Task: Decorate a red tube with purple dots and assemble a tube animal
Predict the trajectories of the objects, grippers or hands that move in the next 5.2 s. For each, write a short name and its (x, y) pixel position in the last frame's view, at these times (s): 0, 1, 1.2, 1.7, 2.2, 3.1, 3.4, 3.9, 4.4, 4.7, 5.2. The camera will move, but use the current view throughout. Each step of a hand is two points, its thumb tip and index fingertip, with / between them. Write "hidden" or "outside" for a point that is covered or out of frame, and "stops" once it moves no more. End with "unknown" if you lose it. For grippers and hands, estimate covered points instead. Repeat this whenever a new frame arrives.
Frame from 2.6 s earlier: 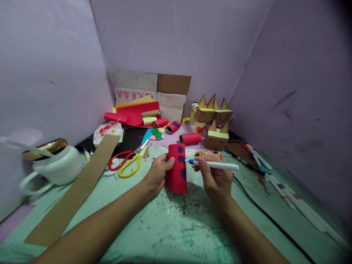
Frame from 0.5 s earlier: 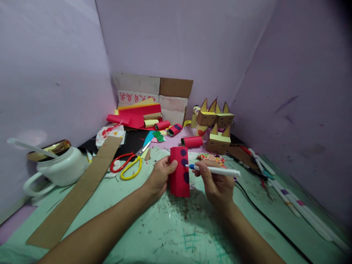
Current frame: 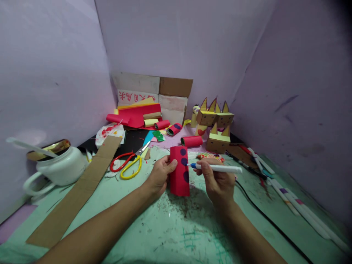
white marker with blue tip: (216, 168) (217, 167) (218, 166) (216, 167) (215, 168) (223, 166) (216, 168) (219, 166) (219, 167) (222, 167) (208, 164)
left hand: (183, 160)/(180, 157) (182, 159)/(179, 157) (182, 160)/(180, 157) (182, 160)/(179, 157) (183, 161)/(178, 155) (181, 159)/(178, 157) (181, 159)/(179, 157) (182, 159)/(180, 157) (182, 159)/(179, 157) (181, 159)/(179, 157) (177, 156)/(174, 152)
right hand: (201, 163)/(196, 168) (202, 162)/(197, 168) (204, 161)/(198, 168) (201, 162)/(196, 167) (201, 163)/(196, 168) (211, 158)/(203, 162) (203, 163)/(197, 165) (205, 161)/(199, 163) (206, 161)/(199, 166) (210, 160)/(202, 163) (198, 159)/(197, 152)

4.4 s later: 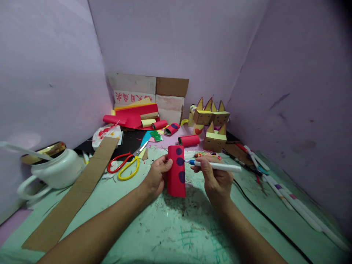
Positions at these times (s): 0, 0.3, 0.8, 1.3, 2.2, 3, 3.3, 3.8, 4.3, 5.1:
large red tube with purple dots: (177, 171) (176, 170) (173, 167) (168, 161) (168, 161) (181, 148) (174, 151) (177, 152) (181, 165) (184, 164)
white marker with blue tip: (215, 166) (218, 165) (204, 163) (188, 165) (185, 169) (199, 162) (194, 166) (218, 150) (226, 150) (216, 159)
left hand: (178, 159)/(176, 156) (178, 159)/(176, 157) (174, 156)/(171, 151) (169, 151)/(164, 146) (164, 150)/(164, 146) (182, 165)/(179, 154) (181, 164)/(179, 156) (172, 158)/(174, 157) (170, 163)/(173, 161) (167, 150)/(170, 158)
right hand: (202, 160)/(195, 165) (206, 159)/(198, 162) (194, 158)/(193, 151) (173, 178)/(182, 154) (179, 184)/(172, 162) (180, 166)/(188, 154) (175, 175)/(184, 154) (207, 145)/(204, 156) (213, 150)/(218, 154) (203, 155)/(212, 165)

